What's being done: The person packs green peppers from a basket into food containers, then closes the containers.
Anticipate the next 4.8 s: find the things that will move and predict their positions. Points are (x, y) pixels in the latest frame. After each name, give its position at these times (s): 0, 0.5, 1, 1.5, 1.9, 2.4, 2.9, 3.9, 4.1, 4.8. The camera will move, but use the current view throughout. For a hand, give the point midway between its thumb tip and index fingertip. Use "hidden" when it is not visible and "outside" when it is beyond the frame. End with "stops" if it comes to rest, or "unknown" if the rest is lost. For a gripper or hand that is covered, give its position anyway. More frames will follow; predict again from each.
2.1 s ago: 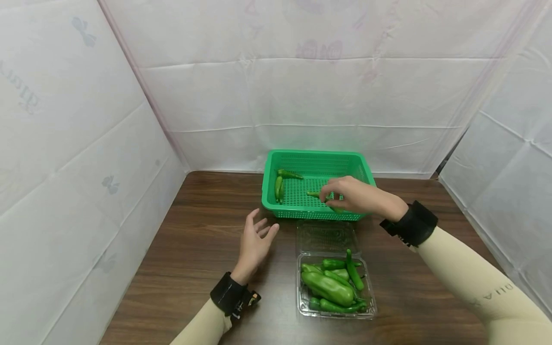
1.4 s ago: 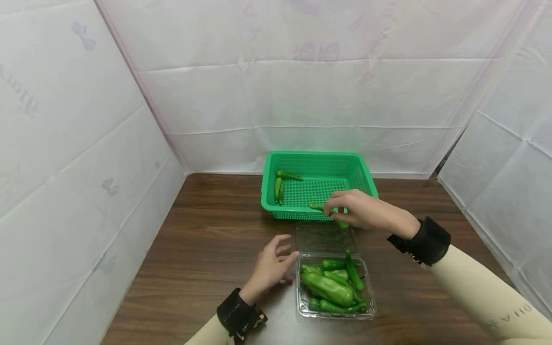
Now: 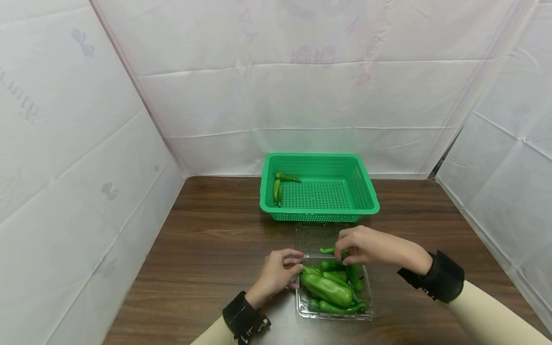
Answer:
slender curved green pepper: (340, 255) (341, 277) (344, 278) stops
left hand: (298, 263) (298, 262) (298, 262) (298, 262) (298, 263) (297, 261) (287, 244) (261, 200) stops
right hand: (335, 265) (337, 281) (338, 284) (338, 285) (338, 284) (337, 284) (337, 281) (332, 259) (329, 254) (313, 234)

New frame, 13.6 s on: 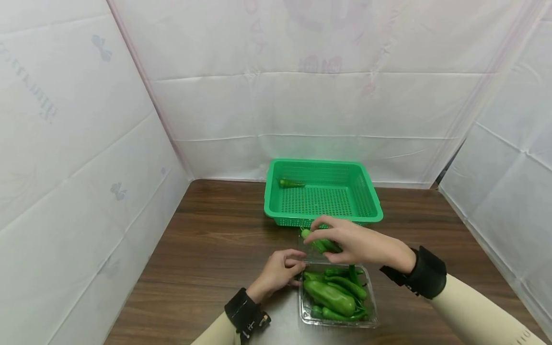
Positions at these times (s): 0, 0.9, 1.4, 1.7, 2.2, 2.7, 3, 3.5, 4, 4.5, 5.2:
long light green peppers: (319, 244) (321, 297) (319, 307) (319, 307) (320, 305) stops
left hand: (299, 262) (300, 262) (299, 263) (299, 262) (300, 262) (300, 262) (300, 261) (288, 248) (270, 215) (263, 203) (264, 205)
right hand: (307, 251) (310, 304) (309, 311) (311, 313) (311, 309) (312, 309) (312, 309) (311, 305) (312, 299) (308, 290) (298, 235)

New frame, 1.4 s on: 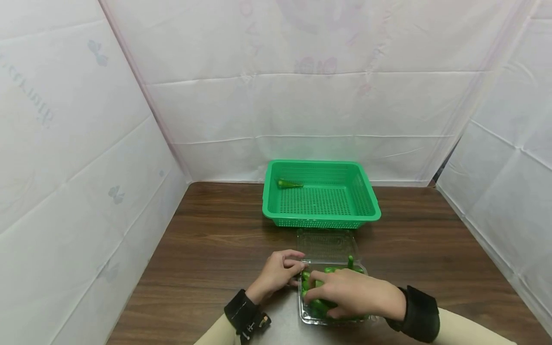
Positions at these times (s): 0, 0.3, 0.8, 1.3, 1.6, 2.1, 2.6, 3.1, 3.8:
left hand: (299, 263) (299, 263) (299, 262) (299, 262) (299, 261) (287, 248) (268, 216) (261, 204) (262, 206)
right hand: (309, 311) (311, 313) (311, 309) (311, 309) (312, 309) (311, 305) (312, 299) (307, 290) (297, 235)

